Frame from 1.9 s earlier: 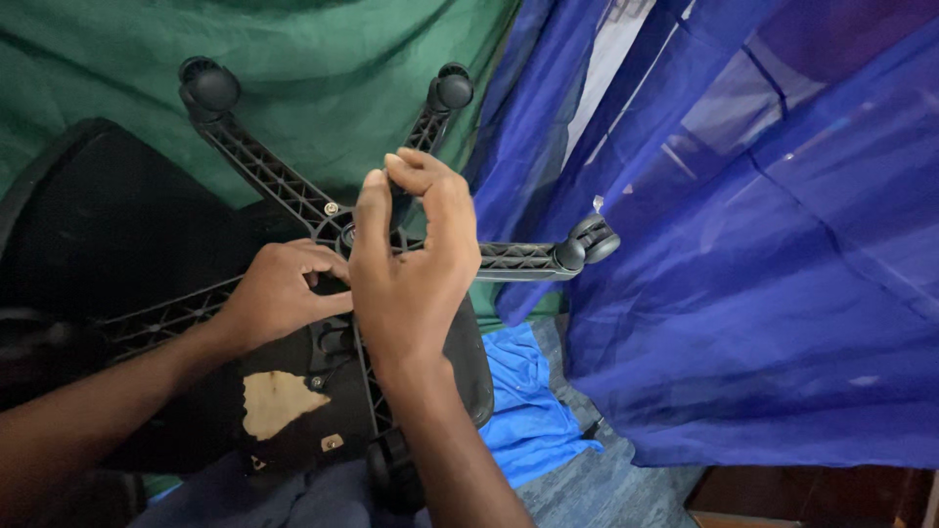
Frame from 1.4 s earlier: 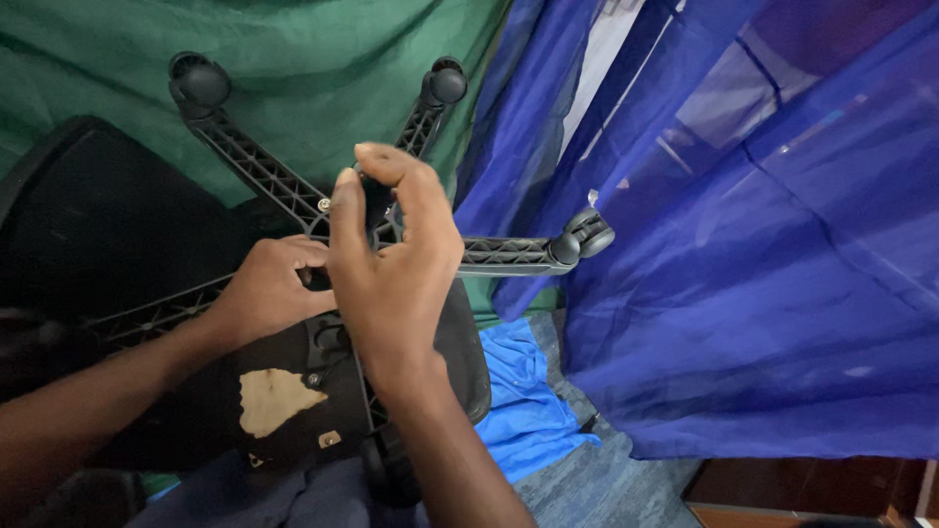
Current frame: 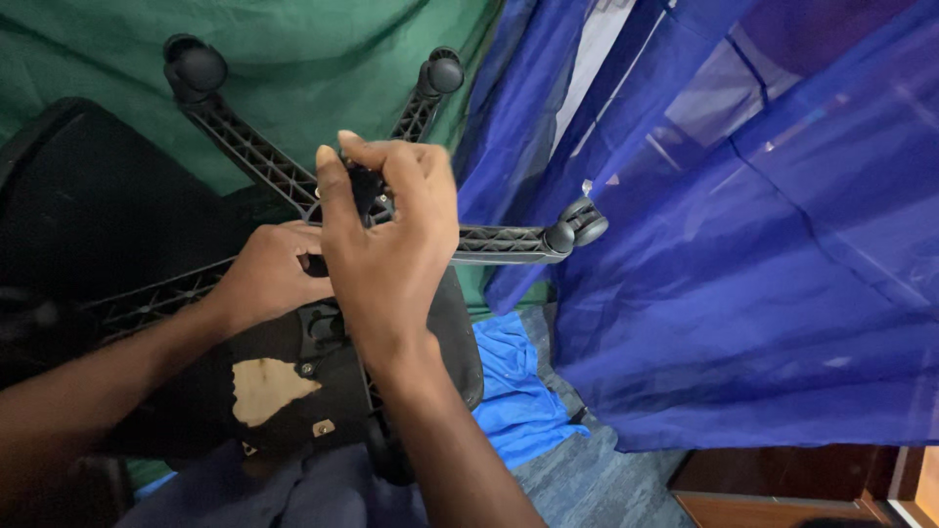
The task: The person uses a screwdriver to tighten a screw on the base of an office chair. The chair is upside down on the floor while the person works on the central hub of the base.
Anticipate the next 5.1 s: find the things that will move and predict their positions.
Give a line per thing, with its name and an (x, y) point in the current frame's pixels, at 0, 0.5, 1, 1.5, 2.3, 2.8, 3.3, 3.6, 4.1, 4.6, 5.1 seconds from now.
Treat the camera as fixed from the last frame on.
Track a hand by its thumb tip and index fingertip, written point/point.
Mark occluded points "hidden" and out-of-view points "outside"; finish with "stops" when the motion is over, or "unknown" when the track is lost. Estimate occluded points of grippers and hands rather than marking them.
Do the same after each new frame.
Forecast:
dark-handled screwdriver: (362, 188) (374, 181) (378, 188) (373, 190) (379, 183) (381, 180) (372, 184) (371, 182) (374, 177) (379, 186) (385, 182)
right hand: (328, 155)/(351, 148) (339, 153)/(363, 156) (336, 154)/(362, 157) (342, 154)/(358, 148) (342, 151)/(367, 151) (349, 148)/(363, 150) (343, 149)/(359, 143) (334, 152)/(355, 158) (339, 148)/(361, 149) (350, 153)/(368, 151) (356, 154)/(369, 147)

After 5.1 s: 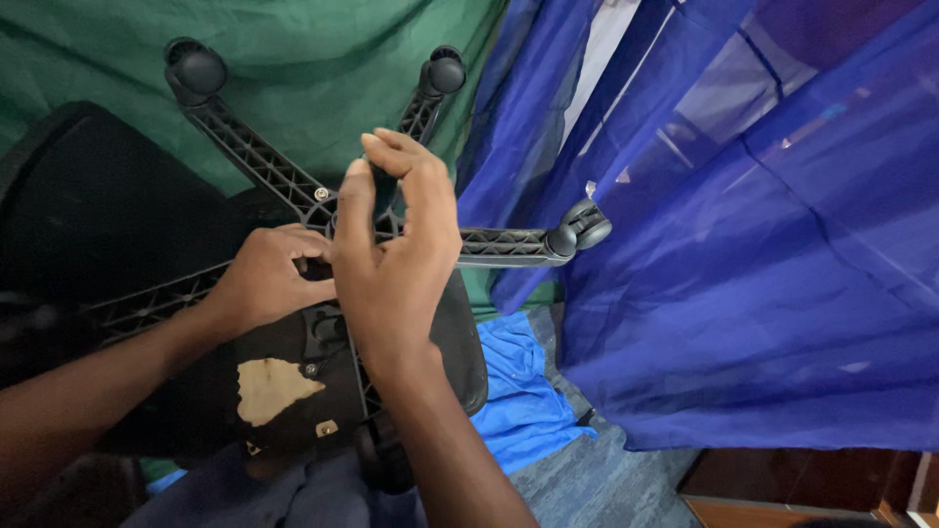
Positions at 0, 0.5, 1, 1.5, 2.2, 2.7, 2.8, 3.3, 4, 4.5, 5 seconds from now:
dark-handled screwdriver: (383, 189) (366, 189) (357, 192) (365, 193) (363, 191) (368, 192) (372, 192) (361, 193) (365, 192) stops
right hand: (352, 160)/(365, 153) (335, 162)/(352, 154) (319, 156)/(341, 159) (322, 162)/(350, 165) (334, 162)/(353, 148) (335, 152)/(357, 153) (336, 162)/(364, 172) (322, 166)/(349, 169) (332, 161)/(352, 156) (331, 167)/(353, 174) (331, 171)/(356, 173)

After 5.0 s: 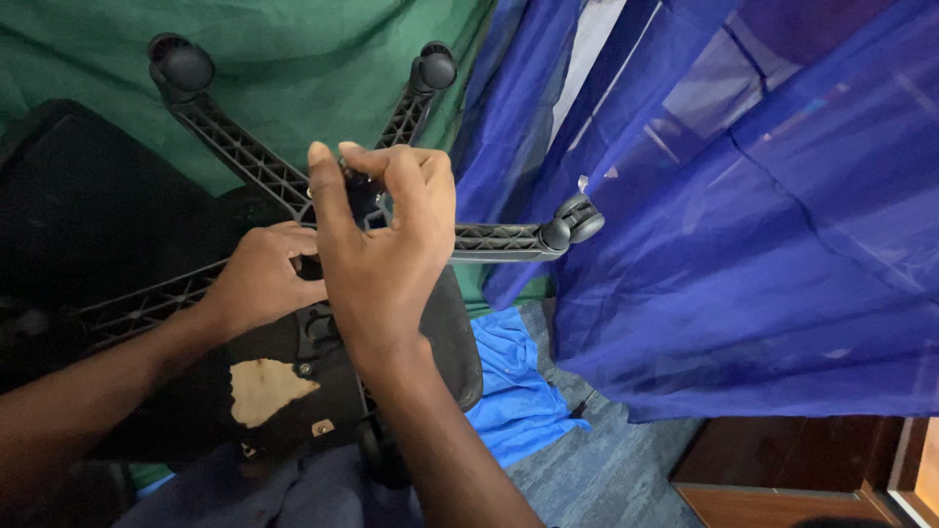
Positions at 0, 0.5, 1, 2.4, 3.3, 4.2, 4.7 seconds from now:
right hand: (324, 167)/(348, 168) (338, 149)/(363, 148) (347, 147)/(363, 138) (318, 153)/(339, 155) (315, 152)/(338, 151) (329, 157)/(342, 158) (319, 151)/(340, 146)

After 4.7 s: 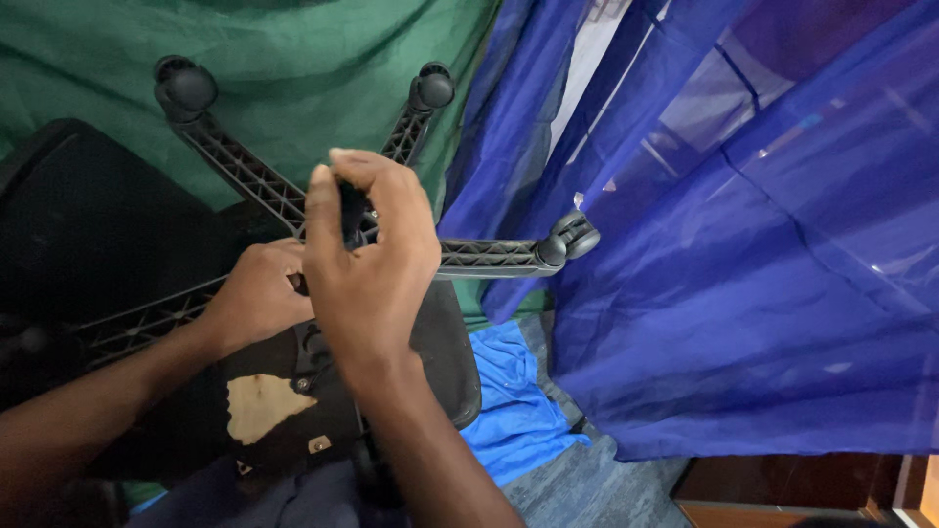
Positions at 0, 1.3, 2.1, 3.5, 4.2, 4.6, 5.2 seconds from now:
right hand: (318, 169)/(338, 164) (296, 177)/(320, 173) (317, 164)/(335, 166) (318, 175)/(343, 175) (312, 162)/(326, 161) (315, 170)/(337, 163) (303, 169)/(332, 176)

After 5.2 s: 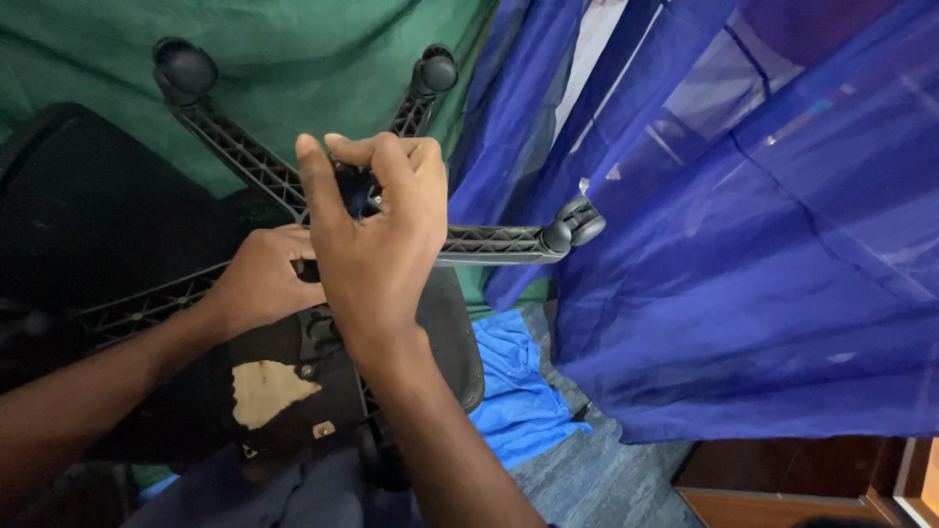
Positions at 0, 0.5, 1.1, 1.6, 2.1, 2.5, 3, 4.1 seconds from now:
right hand: (309, 151)/(338, 159) (319, 143)/(336, 132) (320, 148)/(338, 145) (307, 149)/(322, 151) (312, 161)/(337, 156) (309, 154)/(328, 157) (329, 149)/(350, 153) (319, 154)/(337, 154)

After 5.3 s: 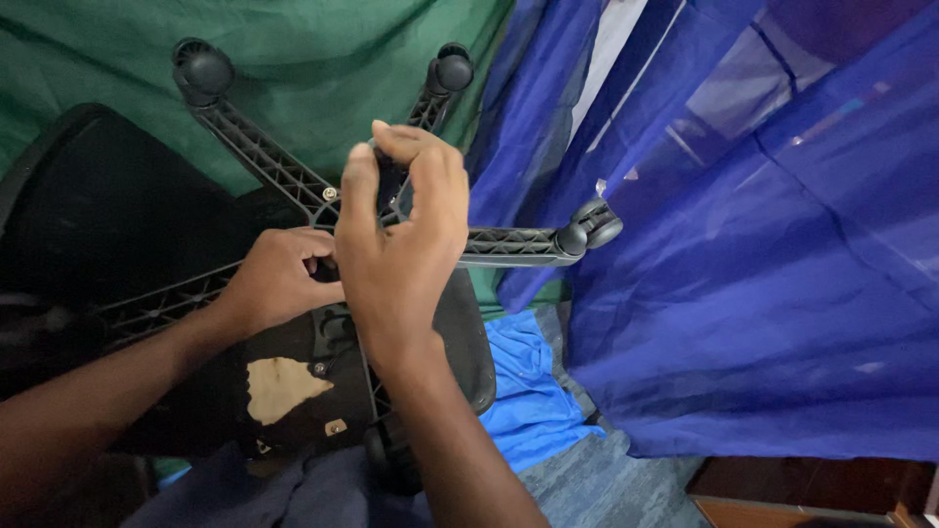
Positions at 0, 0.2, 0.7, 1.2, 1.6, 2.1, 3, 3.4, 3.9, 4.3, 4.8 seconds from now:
dark-handled screwdriver: (389, 177) (365, 186) (364, 186) (361, 183) (375, 183) (367, 181) (367, 184) (362, 182) (357, 183) (368, 173) (363, 177)
right hand: (361, 145)/(377, 140) (327, 152)/(348, 154) (328, 150)/(351, 154) (321, 152)/(346, 157) (333, 147)/(361, 148) (333, 146)/(348, 148) (332, 148)/(348, 153) (329, 152)/(350, 144) (328, 147)/(346, 145) (347, 136)/(362, 130) (336, 146)/(358, 153)

